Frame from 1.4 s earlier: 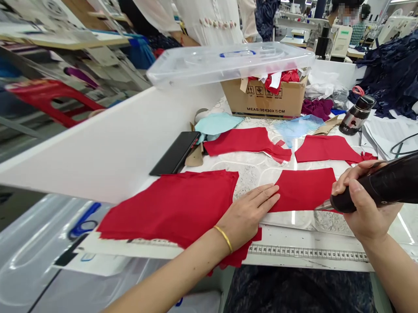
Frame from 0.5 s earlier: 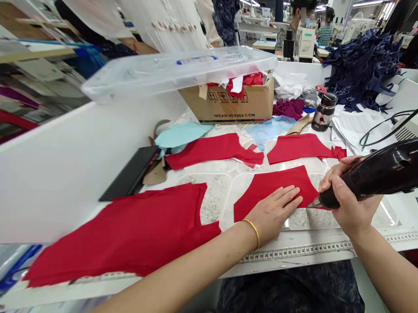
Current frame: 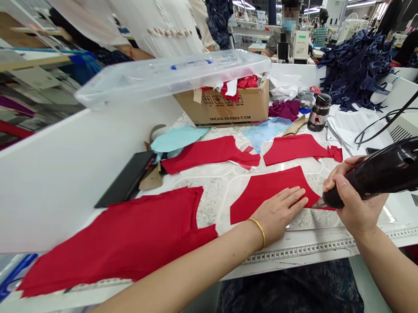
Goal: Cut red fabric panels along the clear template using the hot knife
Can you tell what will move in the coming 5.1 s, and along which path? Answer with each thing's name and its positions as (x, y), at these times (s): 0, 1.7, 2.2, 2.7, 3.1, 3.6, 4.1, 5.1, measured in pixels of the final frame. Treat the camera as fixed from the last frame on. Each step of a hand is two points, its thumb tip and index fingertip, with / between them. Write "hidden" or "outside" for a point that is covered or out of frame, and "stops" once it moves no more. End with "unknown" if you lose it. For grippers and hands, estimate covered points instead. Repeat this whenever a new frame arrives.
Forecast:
black hot knife: (377, 174) (405, 166) (359, 158) (342, 154) stops
red fabric panel: (273, 191) (278, 192) (281, 198) (245, 204) (139, 238) (130, 253) (127, 236) (127, 236)
left hand: (283, 214)/(307, 201) (242, 205)/(238, 199) (244, 202)/(230, 209) (203, 178)/(200, 179) (94, 206)/(92, 198) (78, 248)/(84, 230) (145, 231)/(153, 213) (253, 178)/(259, 171)
right hand: (330, 176)/(346, 164) (355, 171)/(364, 167) unknown

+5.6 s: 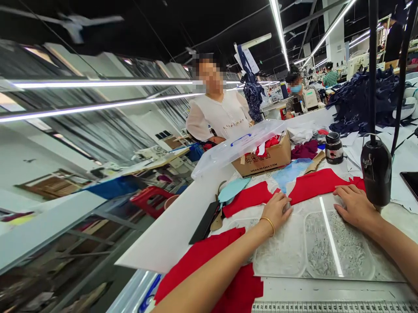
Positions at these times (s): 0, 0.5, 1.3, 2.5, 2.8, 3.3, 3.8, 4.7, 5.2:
red fabric panel: (318, 184) (318, 185) (299, 236) (304, 243) (304, 240) (306, 240) (300, 246) stops
clear plastic template: hidden hidden (306, 208) (306, 208) (306, 208) (306, 208) (302, 210) (291, 209) (289, 210)
left hand: (289, 208)/(292, 203) (291, 206)/(290, 208) (274, 228)/(263, 236) (276, 255)/(291, 244) (294, 254)/(309, 245) (291, 255)/(307, 247) (272, 220)/(280, 218) unknown
right hand: (337, 202)/(331, 197) (334, 203)/(330, 198) (328, 220)/(330, 221) (341, 205)/(341, 203) (346, 210)/(342, 213) (347, 202)/(343, 201) (338, 198)/(339, 194) (291, 196)/(284, 195) (288, 194)/(285, 197)

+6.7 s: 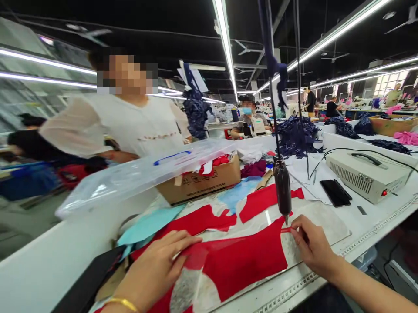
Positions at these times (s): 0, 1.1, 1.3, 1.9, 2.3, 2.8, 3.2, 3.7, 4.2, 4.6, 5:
black hot knife: (283, 190) (283, 190) (283, 190) (283, 190) (283, 190) (290, 172) (294, 171) (294, 171) (293, 172) (302, 174) (295, 195)
clear plastic template: (238, 245) (258, 256) (260, 256) (257, 258) (258, 256) (247, 261) stops
left hand: (189, 247)/(200, 244) (231, 264)/(218, 277) (232, 261)/(219, 275) (227, 256)/(215, 271) (259, 261)/(261, 239) (305, 244)/(295, 221) (304, 241)/(294, 221) (304, 239)/(295, 220) (304, 240)/(295, 220) (296, 227)/(295, 213) (273, 259)/(286, 243)
right hand: (294, 228)/(292, 235) (294, 214)/(295, 217) (295, 212)/(295, 215) (292, 212)/(293, 215) (281, 192)/(284, 180) (282, 184)/(287, 182) (285, 182)/(291, 181) (285, 182)/(290, 181) (285, 183)/(291, 182) (289, 184)/(295, 180) (280, 212)/(286, 204)

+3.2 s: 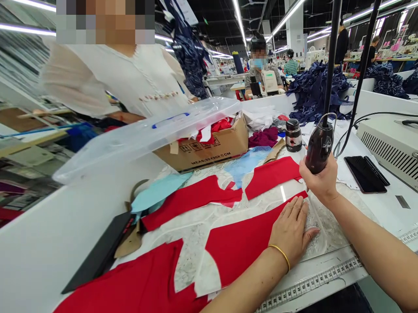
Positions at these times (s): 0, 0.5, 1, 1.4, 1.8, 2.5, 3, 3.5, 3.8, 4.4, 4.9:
black hot knife: (319, 148) (319, 148) (318, 149) (334, 153) (326, 192) (325, 214) (324, 216) (328, 217) (316, 230) (211, 259) (201, 259)
left hand: (318, 229)/(307, 203) (319, 228)/(308, 203) (319, 228)/(309, 203) (310, 216)/(309, 197) (280, 251)/(297, 234) (274, 265)/(294, 244) (273, 265)/(293, 243) (271, 267)/(292, 241) (224, 281)/(246, 247) (218, 285)/(234, 250) (217, 287)/(231, 250)
right hand: (300, 160)/(310, 160) (301, 161)/(309, 159) (300, 162)/(309, 161) (307, 165)/(315, 160) (292, 209)/(302, 197) (284, 236)/(294, 223) (283, 236)/(294, 221) (285, 233)/(295, 220) (276, 239)/(286, 220) (187, 275)/(199, 253) (179, 277)/(189, 257)

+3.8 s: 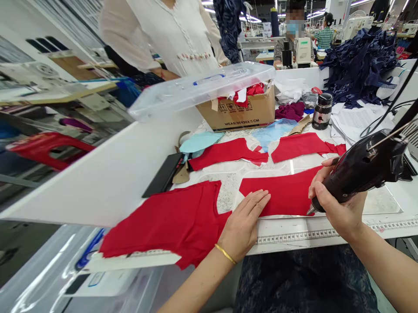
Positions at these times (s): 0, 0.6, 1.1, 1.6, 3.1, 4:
black hot knife: (358, 170) (282, 171) (272, 172) (291, 175) (333, 177) (343, 178)
left hand: (252, 213)/(274, 192) (248, 215)/(263, 193) (247, 216)/(260, 192) (244, 212)/(258, 190) stops
right hand: (312, 180)/(323, 167) (243, 188)/(254, 175) (235, 191)/(243, 178) (255, 188)/(268, 174) (293, 186)/(306, 171) (308, 182)/(321, 170)

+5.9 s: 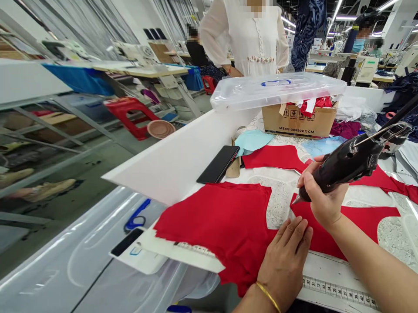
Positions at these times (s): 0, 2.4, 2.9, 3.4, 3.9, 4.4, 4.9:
black hot knife: hidden hidden hidden hidden (410, 173) (417, 177) outside
left hand: (294, 250)/(313, 230) (303, 219)/(312, 210) (300, 222)/(312, 210) (311, 231)/(322, 218) (337, 242)/(344, 228) stops

